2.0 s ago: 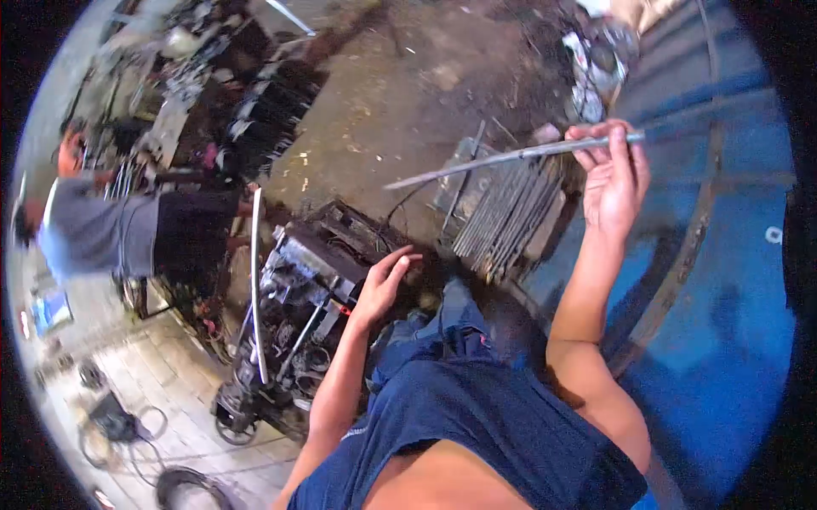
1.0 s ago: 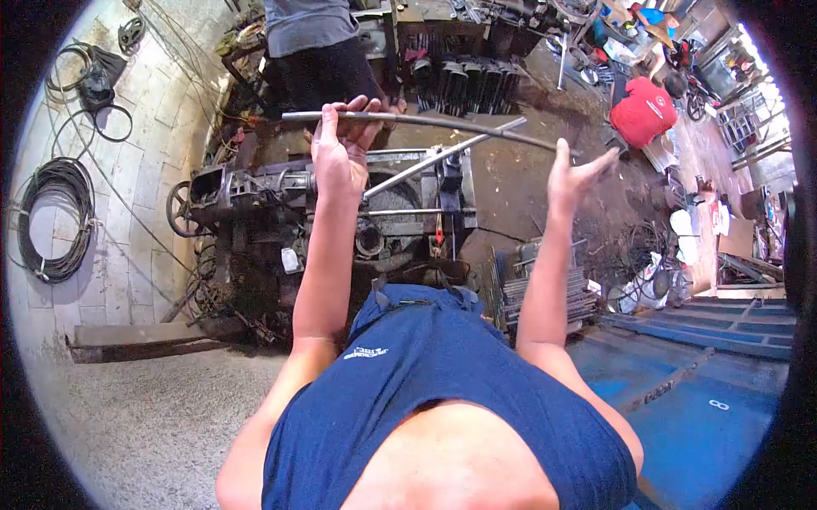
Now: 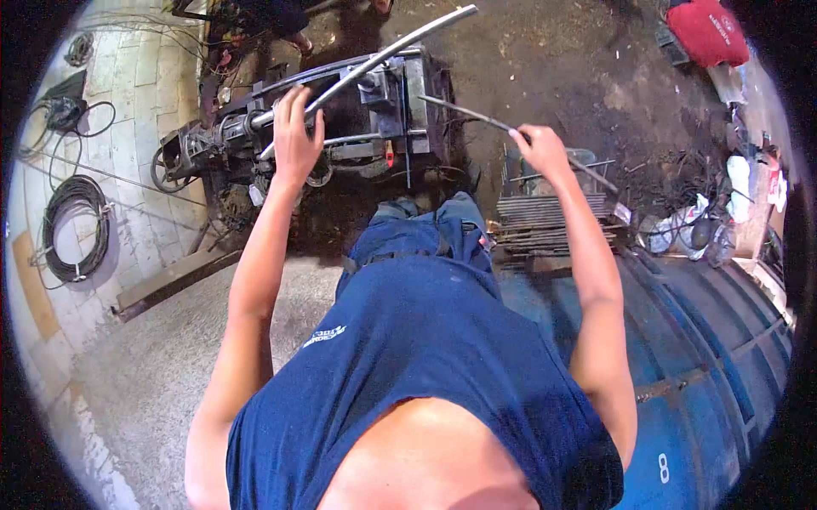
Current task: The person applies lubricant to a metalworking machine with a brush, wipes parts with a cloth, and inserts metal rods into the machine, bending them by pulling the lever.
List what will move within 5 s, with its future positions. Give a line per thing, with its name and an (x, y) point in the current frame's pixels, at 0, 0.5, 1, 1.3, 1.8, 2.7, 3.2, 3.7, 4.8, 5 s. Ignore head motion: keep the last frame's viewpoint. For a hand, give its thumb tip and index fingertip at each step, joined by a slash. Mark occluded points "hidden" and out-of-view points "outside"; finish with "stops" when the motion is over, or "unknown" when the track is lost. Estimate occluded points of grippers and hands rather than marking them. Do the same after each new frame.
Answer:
steel rod workpiece: (517, 133) (496, 114) (489, 100) (462, 90) (410, 89) (404, 88) (390, 89) stops
long silver lever bar: (364, 66) (364, 66) (364, 66) (364, 66) (364, 66) (364, 66) (341, 66) hidden (367, 83) (354, 83)
left hand: (326, 116)/(313, 94) (352, 102)/(353, 99) (344, 92)/(357, 90) (342, 97)/(352, 99) (343, 93)/(344, 95) (333, 96)/(339, 97) (314, 216)/(321, 215) unknown
right hand: (513, 133)/(520, 134) (484, 109)/(490, 110) (467, 97)/(476, 96) (425, 93)/(428, 84) (416, 90)/(416, 82) (422, 85)/(427, 74) (388, 131)/(400, 108) unknown

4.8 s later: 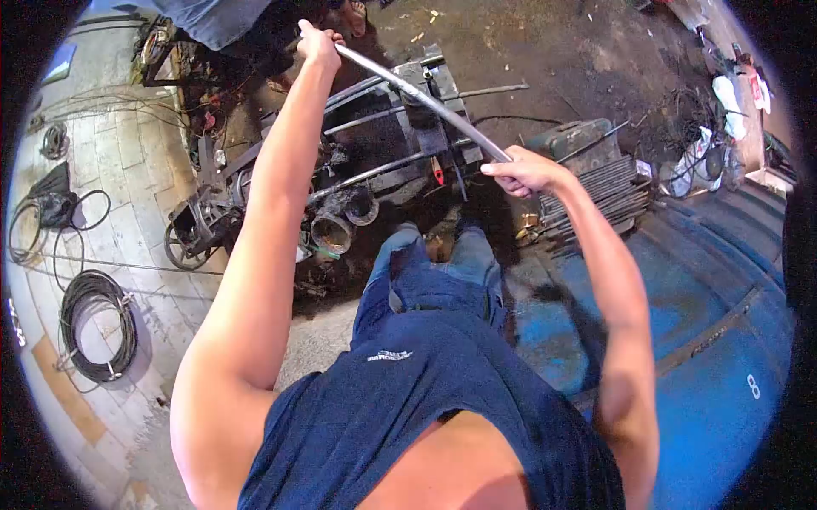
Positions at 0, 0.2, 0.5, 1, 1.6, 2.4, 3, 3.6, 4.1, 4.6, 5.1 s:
long silver lever bar: (415, 96) (403, 100) (403, 82) (423, 83) (422, 91) stops
red-handled brush: (437, 171) (437, 171) (437, 171) (437, 171) (434, 162) (347, 165) (360, 182) (427, 198) (440, 178) (437, 165) (437, 162)
left hand: (300, 22)/(320, 28) (327, 2)/(339, 14) (357, 2)/(362, 14) (269, 279)/(272, 274) (317, 298)/(315, 292) (303, 292)/(302, 286) (306, 290)/(306, 284) (310, 291)/(310, 286) (310, 290)/(309, 284) (336, 310)/(332, 304) (317, 306)/(312, 301)
right hand: (483, 171)/(511, 180) (442, 191)/(460, 205) (434, 185)/(452, 203) (484, 163)/(487, 186) (426, 166)/(442, 169) (349, 178)/(359, 181) (354, 184)/(366, 187) (431, 209)/(426, 217) (444, 183)/(473, 175) (432, 177)/(442, 172) (461, 207)/(465, 200)

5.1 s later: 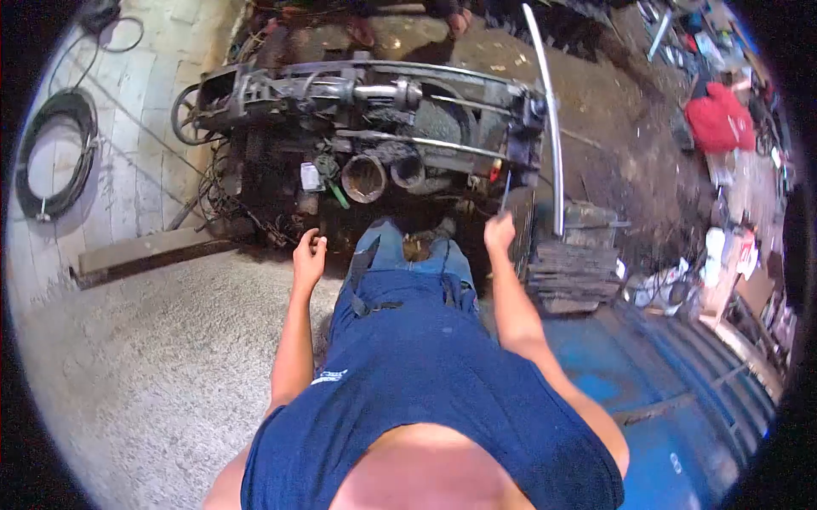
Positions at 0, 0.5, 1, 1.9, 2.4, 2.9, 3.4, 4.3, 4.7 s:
thin metal poking tool: (506, 194) (458, 269) (210, 114) (201, 134) (191, 133) (335, 186) (477, 176) (485, 166) (485, 166)
left hand: (324, 239)/(317, 231) (245, 189)/(244, 184) (164, 121)/(161, 120) (176, 98)/(182, 101) (194, 80)/(195, 90) (180, 107)/(182, 105) (326, 216)/(325, 217) (321, 157)/(330, 168) (323, 60)/(335, 64)
right hand: (497, 216)/(501, 213) (455, 272)/(442, 275) (202, 110)/(208, 114) (194, 133)/(200, 127) (189, 127)/(188, 126) (323, 219)/(320, 219) (469, 209)/(471, 208) (536, 168)/(543, 166) (568, 106)/(550, 94)

